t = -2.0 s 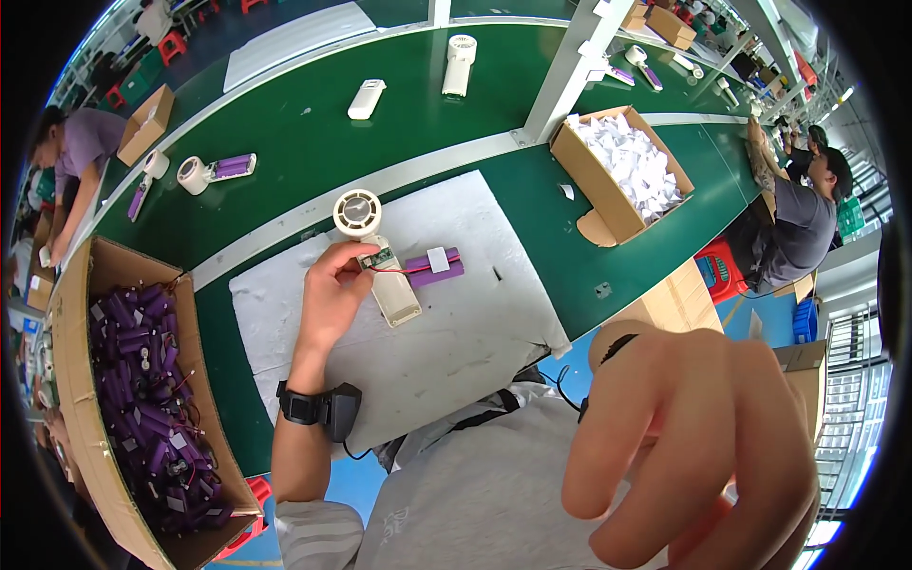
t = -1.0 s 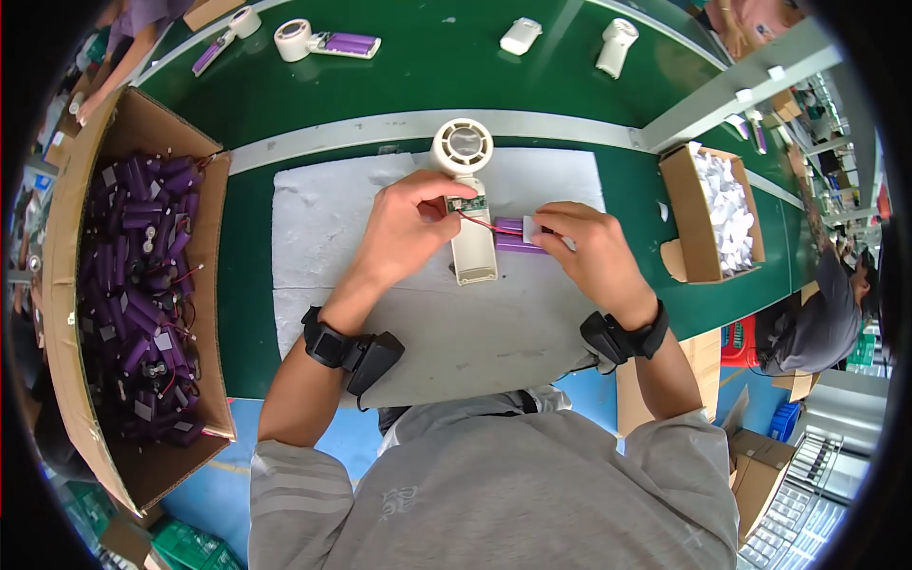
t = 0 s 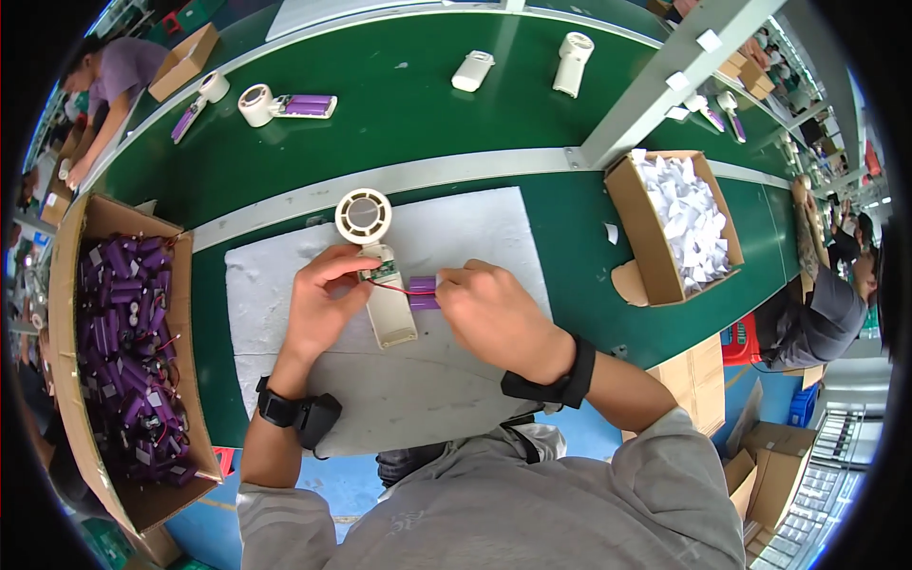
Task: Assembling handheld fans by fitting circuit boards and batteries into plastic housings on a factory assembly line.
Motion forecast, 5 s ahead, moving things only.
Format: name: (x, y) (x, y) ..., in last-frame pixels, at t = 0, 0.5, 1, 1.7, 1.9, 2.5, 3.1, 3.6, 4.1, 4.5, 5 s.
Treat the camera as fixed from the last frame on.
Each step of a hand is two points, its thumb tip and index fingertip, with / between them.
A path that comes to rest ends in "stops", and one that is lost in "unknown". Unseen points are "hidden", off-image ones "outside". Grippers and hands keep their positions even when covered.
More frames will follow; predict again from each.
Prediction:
white handheld fan housing: (378, 268) (367, 269) (369, 282) (417, 271) (419, 275) (423, 279) (428, 272) (432, 270) (430, 264) (451, 260) (463, 249)
purple battery pack: (426, 292) (418, 294) (435, 298) (460, 323) (455, 330) (447, 342) (432, 327) (434, 322) (434, 318) (460, 324) (470, 307)
left hand: (364, 288)/(377, 263) (360, 293)/(370, 266) (361, 297)/(371, 270) (380, 296)/(392, 265) (385, 300)/(394, 270) (389, 304)/(398, 273) (390, 300)/(400, 274) (399, 311)/(401, 275) (405, 317)/(403, 272) (422, 321)/(424, 280) (419, 306)/(425, 266)
right hand: (456, 305)/(457, 302) (444, 308)/(449, 300) (607, 217)/(607, 208) (453, 341)/(424, 293) (460, 365)/(415, 299) (462, 375)/(418, 304) (444, 359)/(418, 318) (443, 353)/(430, 325) (425, 341)/(421, 313) (428, 310)/(433, 295) (452, 346)/(422, 294)

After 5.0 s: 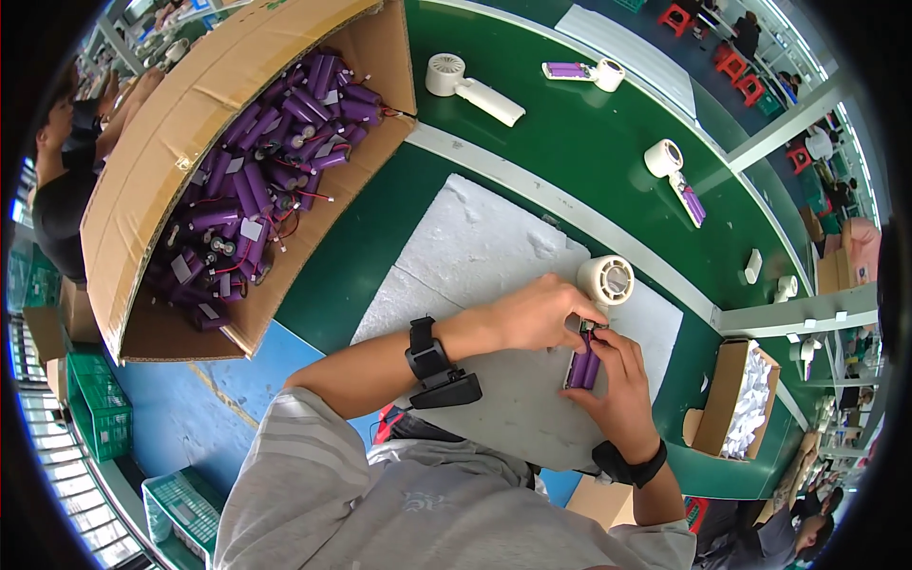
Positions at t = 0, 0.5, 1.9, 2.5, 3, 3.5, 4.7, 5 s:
white handheld fan housing: (594, 316) (744, 287) stops
purple battery pack: (583, 365) (746, 299) stops
white handheld fan housing: (470, 88) (470, 88) (594, 315) (588, 326) (588, 326) (587, 326) (598, 327) (598, 327)
purple battery pack: hidden hidden (621, 330) (636, 336) (595, 352) (589, 351) (611, 364) (605, 361)
left hand: (575, 343)/(603, 319) (542, 195)/(533, 168) (582, 355)/(610, 353) (558, 350)/(576, 322) (553, 343)/(575, 330) (536, 330)/(559, 335) (574, 336)/(581, 327) (569, 334)/(580, 330)
right hand: (573, 388)/(595, 339) (559, 171)/(566, 125) (628, 343)/(605, 316) (640, 321)/(639, 311) (570, 345)/(580, 336) (566, 351)/(571, 344) (587, 347)/(591, 336) (579, 344)/(583, 337)

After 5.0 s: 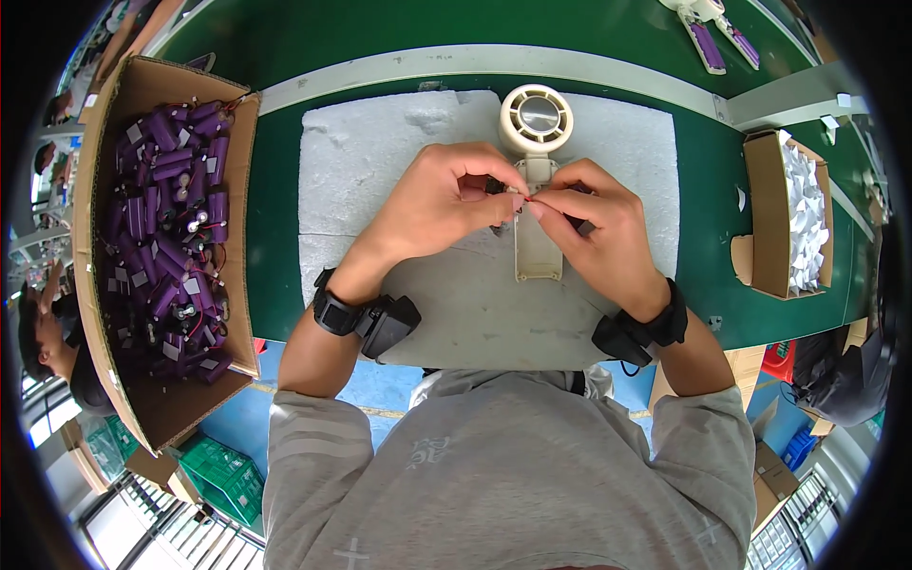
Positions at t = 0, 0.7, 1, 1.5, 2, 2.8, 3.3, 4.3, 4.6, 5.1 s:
white handheld fan housing: (537, 182) (537, 182) (537, 182) (537, 182) (537, 182) (537, 182) (536, 184) (539, 182) (533, 182) (522, 167)
purple battery pack: (581, 217) (577, 211) (575, 208) (576, 209) (579, 207) (584, 195) (590, 209) (595, 193) (591, 218) (578, 197)
small green circuit board: (510, 192) (509, 175) (510, 171) (521, 177) (540, 185) (552, 180) (541, 193) (542, 195) (547, 191) (528, 174)
small white backing paper: hidden hidden hidden hidden hidden hidden hidden hidden (610, 223) (590, 196)
left hand: (514, 203)/(527, 191) (500, 204)/(517, 165) (501, 200)/(515, 161) (505, 203)/(526, 166) (518, 201)/(539, 165) (516, 196)/(535, 173) (518, 204)/(540, 174) (512, 195)/(554, 177) (514, 196)/(550, 176) (509, 192)/(536, 167)

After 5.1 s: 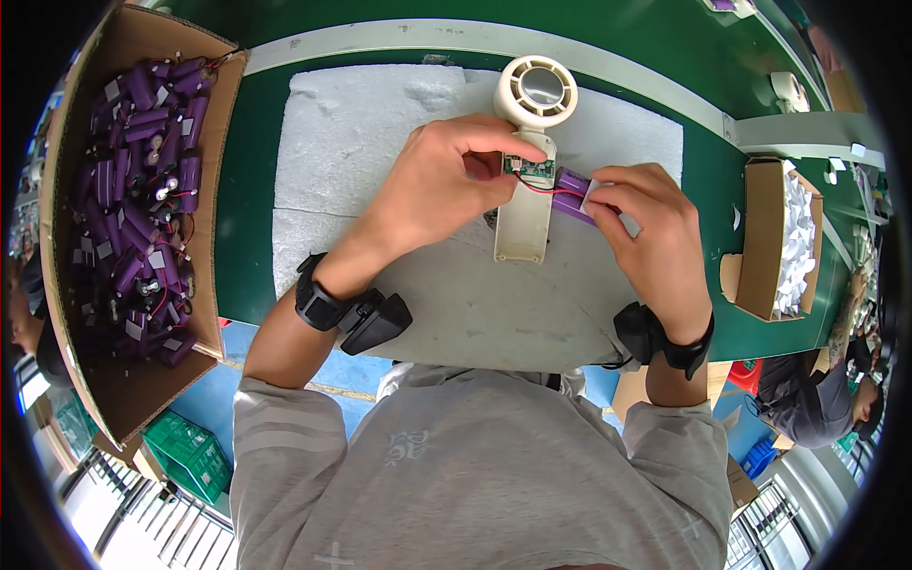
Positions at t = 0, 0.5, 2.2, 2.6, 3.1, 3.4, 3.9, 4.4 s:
white handheld fan housing: (529, 160) (526, 160) (537, 158) (534, 165) (549, 153) (546, 159) (548, 155) (539, 156)
purple battery pack: (579, 197) (574, 201) (585, 197) (567, 257) (587, 243) (551, 242) (541, 223) (539, 218)
left hand: (507, 183)/(540, 160) (505, 184)/(539, 162) (501, 176)/(525, 151) (493, 185)/(519, 156) (512, 180)/(537, 150) stops
right hand: (594, 212)/(602, 196) (589, 216)/(594, 207) (597, 198)/(603, 171) (563, 266)/(541, 182) (586, 304)/(554, 189) (552, 291)/(540, 194) (540, 264)/(537, 209) (533, 255)/(540, 212)

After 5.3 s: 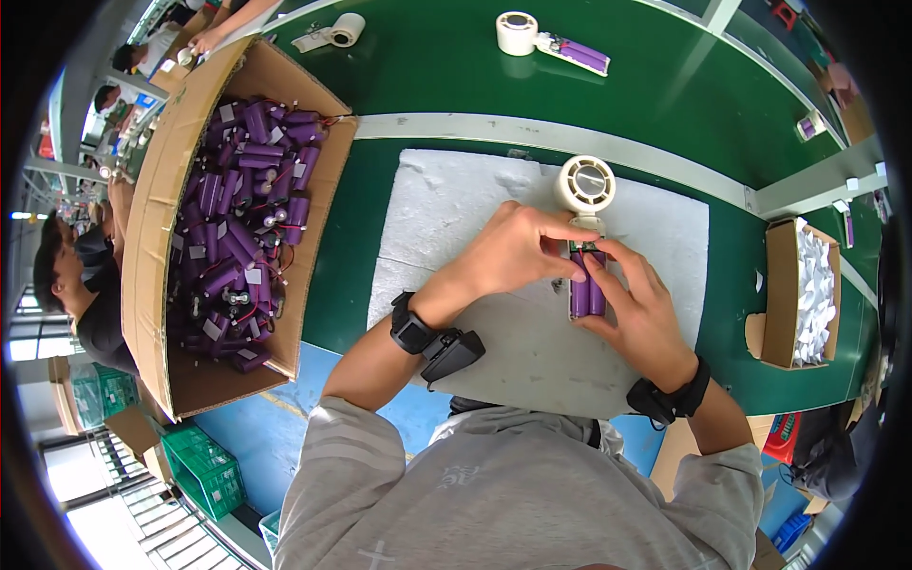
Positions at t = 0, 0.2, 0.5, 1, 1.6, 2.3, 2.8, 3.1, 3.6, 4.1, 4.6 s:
white handheld fan housing: (586, 231) (588, 225) (660, 121) (753, 128) stops
purple battery pack: (587, 284) (588, 278) (655, 149) (755, 145) stops
white handheld fan housing: (331, 34) (331, 34) (331, 34) (331, 34) (331, 34) (397, 12) (633, 219) (622, 234) (625, 235) stops
purple battery pack: hidden hidden hidden hidden (639, 231) (637, 234) (649, 229) (623, 235) (629, 268) (636, 273) (634, 275)
small green circuit board: hidden hidden hidden hidden hidden hidden (597, 226) (595, 233) (593, 244) (601, 250) (599, 250)
left hand: (571, 277)/(592, 236) (579, 268)/(601, 221) (453, 141)/(432, 106) (294, 158)/(292, 155) (605, 169)/(609, 135) (411, 18)/outside (639, 137)/(608, 128) (601, 243)/(603, 186) (593, 256)/(605, 241) (596, 266)/(607, 247) (584, 262)/(610, 253)
right hand: (587, 319)/(589, 259) (587, 314)/(591, 252) (645, 205)/(660, 160) (623, 231)/(627, 216) (617, 238)/(627, 217) (613, 232)/(625, 214) (623, 222)/(642, 206) (614, 241)/(629, 223) (615, 262)/(626, 245) (620, 271)/(625, 248) (618, 272)/(622, 251)

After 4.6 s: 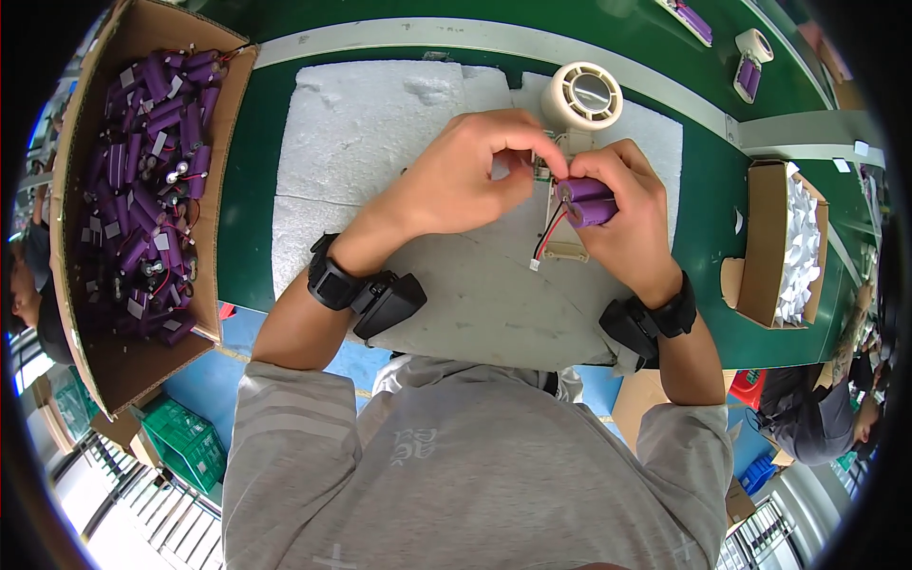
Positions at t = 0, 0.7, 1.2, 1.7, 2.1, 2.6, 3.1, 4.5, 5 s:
purple battery pack: (589, 201) (624, 170) (624, 186) (605, 206) (607, 211) (604, 207) (603, 208) (629, 195) (622, 200)
small green circuit board: (542, 168) (532, 161) (533, 172) (538, 165) (537, 159) (542, 154) (549, 155) (573, 168) (573, 174)
left hand: (523, 183)/(556, 173) (539, 189)/(550, 175) (561, 158)/(555, 165) (549, 178)/(555, 173) (541, 188)/(560, 158) (534, 181)/(551, 143) (533, 181)/(561, 146) (550, 189)/(567, 153) (553, 191)/(569, 156)
right hand: (568, 196)/(573, 170) (592, 158)/(606, 134) (580, 169)/(594, 165) (564, 189)/(571, 183) (565, 191)/(566, 183) (563, 190)/(564, 182) (561, 190)/(563, 182) (582, 178)/(587, 153) (583, 180)/(585, 159)

